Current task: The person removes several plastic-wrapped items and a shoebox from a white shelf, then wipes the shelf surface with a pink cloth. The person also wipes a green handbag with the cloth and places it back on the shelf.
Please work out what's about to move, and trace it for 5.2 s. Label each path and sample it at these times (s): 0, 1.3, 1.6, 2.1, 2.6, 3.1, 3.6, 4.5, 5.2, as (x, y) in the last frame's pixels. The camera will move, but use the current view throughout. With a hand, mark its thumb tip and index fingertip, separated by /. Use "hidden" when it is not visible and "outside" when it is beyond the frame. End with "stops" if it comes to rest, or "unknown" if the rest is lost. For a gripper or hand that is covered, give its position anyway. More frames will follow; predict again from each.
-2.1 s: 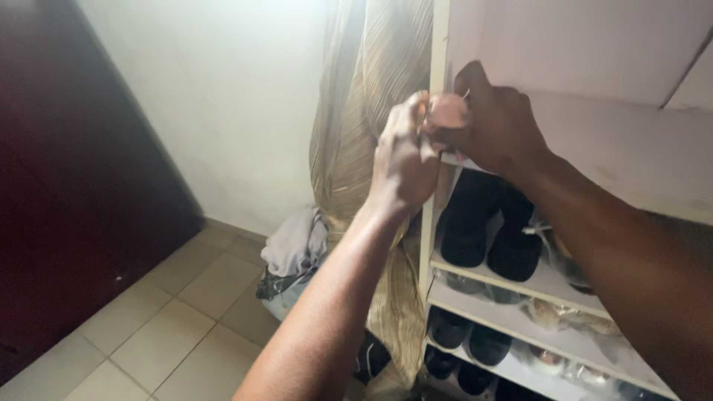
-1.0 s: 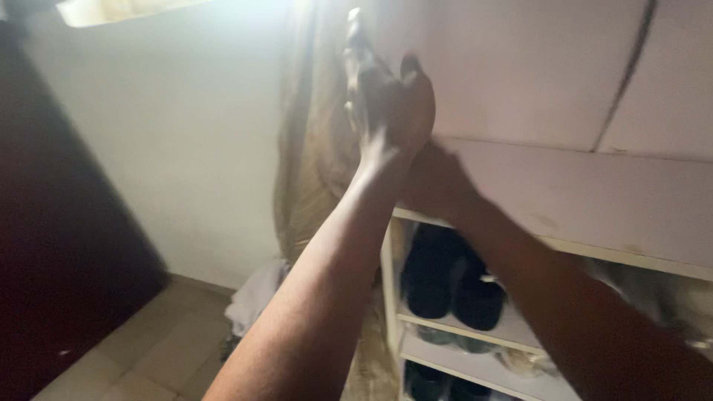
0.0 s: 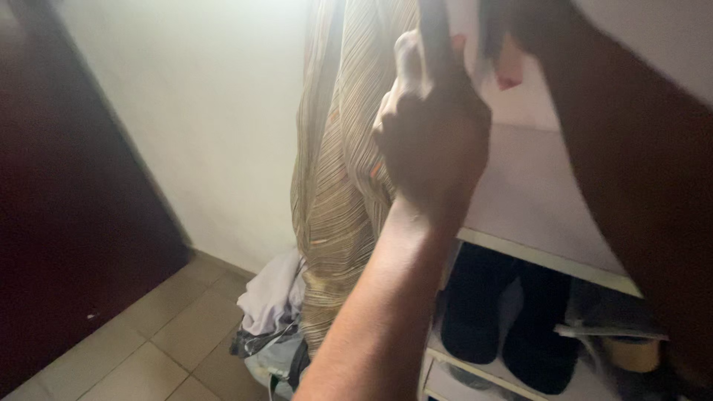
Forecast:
pink cloth: (508, 65) (507, 155) (635, 201) outside outside outside outside hidden hidden
left hand: (451, 53)/(421, 3) (436, 58)/(405, 18) (548, 156)/(555, 76) outside outside outside outside outside outside
right hand: (442, 36)/(443, 17) (460, 201)/(452, 175) (584, 258)/(566, 223) outside outside outside outside unknown

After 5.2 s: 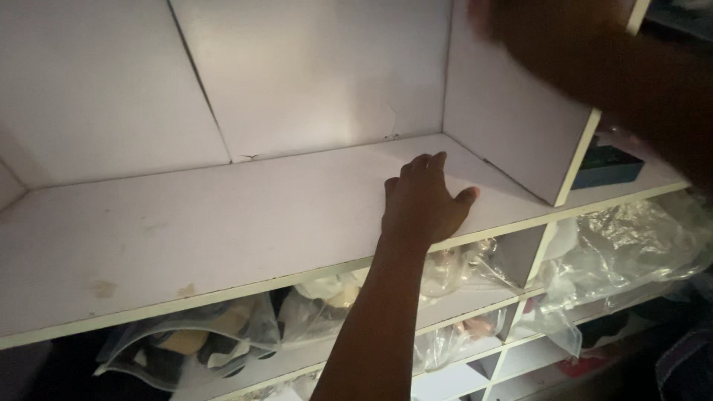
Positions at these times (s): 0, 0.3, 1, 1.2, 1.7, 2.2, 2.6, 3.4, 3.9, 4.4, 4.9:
pink cloth: (479, 18) (479, 33) (447, 75) (442, 43) (438, 123) (468, 157) (521, 209) (307, 235) (394, 165) (366, 145) (212, 195)
left hand: (473, 193)/(439, 152) (476, 199)/(439, 162) (477, 198)/(441, 186) (471, 200)/(439, 188) (461, 198)/(432, 172) (458, 198)/(436, 179) (463, 240)/(427, 215) (263, 286)/(248, 261) (230, 269)/(199, 238) (231, 256)/(195, 232) (164, 221)/(146, 208)
right hand: (503, 84)/(513, 66) (494, 40)/(505, 26) (426, 126)/(425, 116) (422, 152)/(424, 142) (437, 156)/(444, 139) (455, 188)/(456, 169) (539, 260)/(522, 203) (334, 263)/(332, 234) (400, 179)/(398, 168) (351, 172)/(358, 164) (195, 238)/(222, 219)

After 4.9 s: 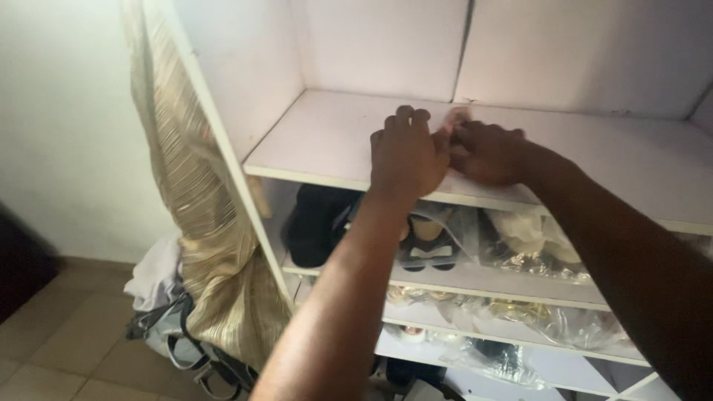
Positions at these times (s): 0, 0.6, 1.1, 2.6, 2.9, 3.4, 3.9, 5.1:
pink cloth: (456, 123) (350, 95) (284, 115) (510, 285) (539, 151) (538, 170) (434, 155) (521, 157)
left hand: (446, 129)/(423, 118) (331, 147)/(291, 101) (331, 141)/(286, 116) (415, 279)/(382, 210) (411, 175)/(369, 133) (369, 157)/(328, 132) (351, 157)/(305, 127) (473, 209)/(417, 166)
right hand: (439, 152)/(448, 146) (331, 127)/(338, 112) (282, 172)/(277, 138) (547, 292)/(535, 253) (543, 160)/(574, 119) (540, 189)/(556, 182) (428, 196)/(432, 155) (530, 211)/(509, 165)

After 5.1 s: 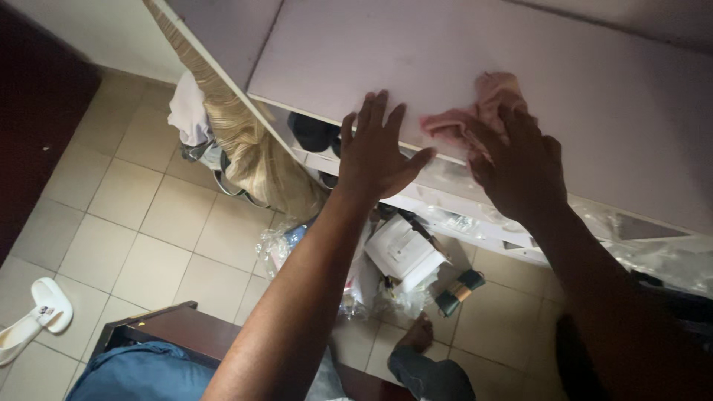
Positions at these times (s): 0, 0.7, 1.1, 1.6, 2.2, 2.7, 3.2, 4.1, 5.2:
pink cloth: (481, 115) (646, 140) (464, 111) (364, 183) (416, 226) (466, 304) (484, 315) (472, 288) (476, 305)
green handbag with tan buckle strap: (459, 293) (459, 293) (459, 293) (459, 293) (459, 293) (459, 293) (459, 293) hidden (465, 277)
left hand: (430, 153)/(399, 101) (413, 182)/(406, 114) (377, 178)/(380, 121) (335, 203)/(324, 153) (376, 245)/(358, 200) (419, 329)/(387, 293) (439, 341)/(414, 306) (453, 297)/(438, 283) (462, 300)/(452, 292)
right hand: (469, 163)/(469, 121) (610, 167)/(621, 139) (445, 150)/(451, 106) (372, 179)/(371, 160) (427, 224)/(431, 208) (484, 311)/(476, 294) (500, 314)/(498, 301) (467, 278)/(470, 278) (464, 284)/(474, 290)

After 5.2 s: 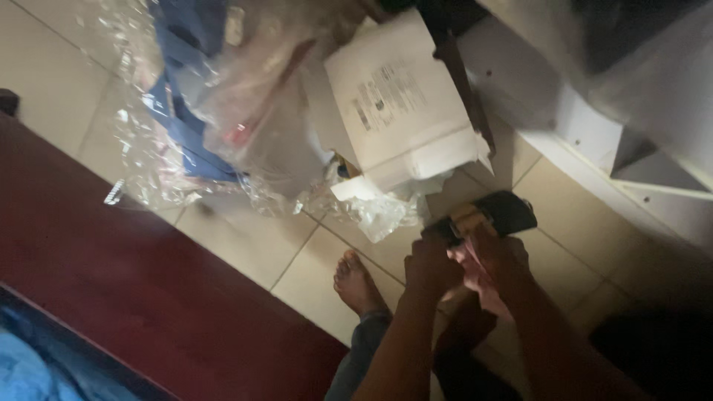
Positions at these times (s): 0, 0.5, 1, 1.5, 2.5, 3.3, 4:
pink cloth: (474, 278) outside hidden hidden hidden hidden hidden
green handbag with tan buckle strap: (479, 221) (521, 305) hidden hidden hidden hidden hidden
left hand: (456, 263)/(441, 239) (472, 355)/(457, 330) unknown
right hand: (471, 232)/(481, 250) (508, 357)/(524, 346) unknown

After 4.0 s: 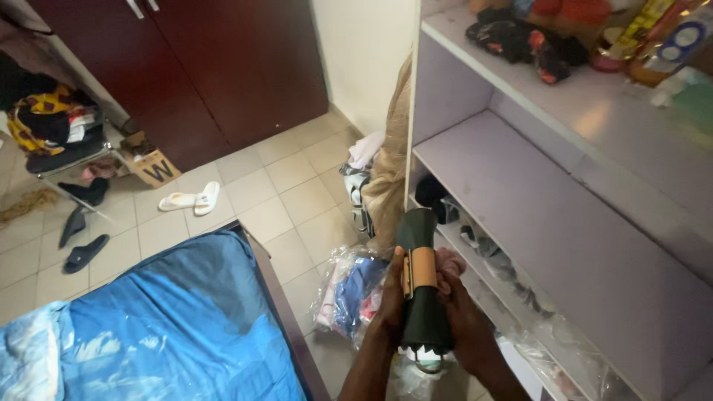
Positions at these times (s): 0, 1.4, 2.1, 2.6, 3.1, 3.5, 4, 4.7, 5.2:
pink cloth: (449, 267) (471, 207) (430, 226) (368, 236) (376, 234) (476, 209) (458, 225) (448, 247) (454, 220)
green handbag with tan buckle strap: (422, 278) (410, 243) (391, 236) (431, 227) (365, 208) (411, 236) (404, 249) (412, 205) (390, 235)
left hand: (394, 250)/(428, 261) (378, 267)/(366, 236) (384, 258)/(370, 244) (379, 253)/(370, 231) (329, 233)/(338, 221) (379, 249)/(379, 238) (372, 257)/(384, 245) (393, 249)/(389, 233) (383, 241)/(403, 231)
right hand: (440, 296)/(443, 268) (485, 215)/(476, 205) (419, 279)/(418, 260) (370, 242)/(365, 220) (366, 257)/(370, 236) (449, 204)/(469, 190) (474, 229)/(483, 219) (417, 255)/(460, 222) (446, 228)/(455, 208)

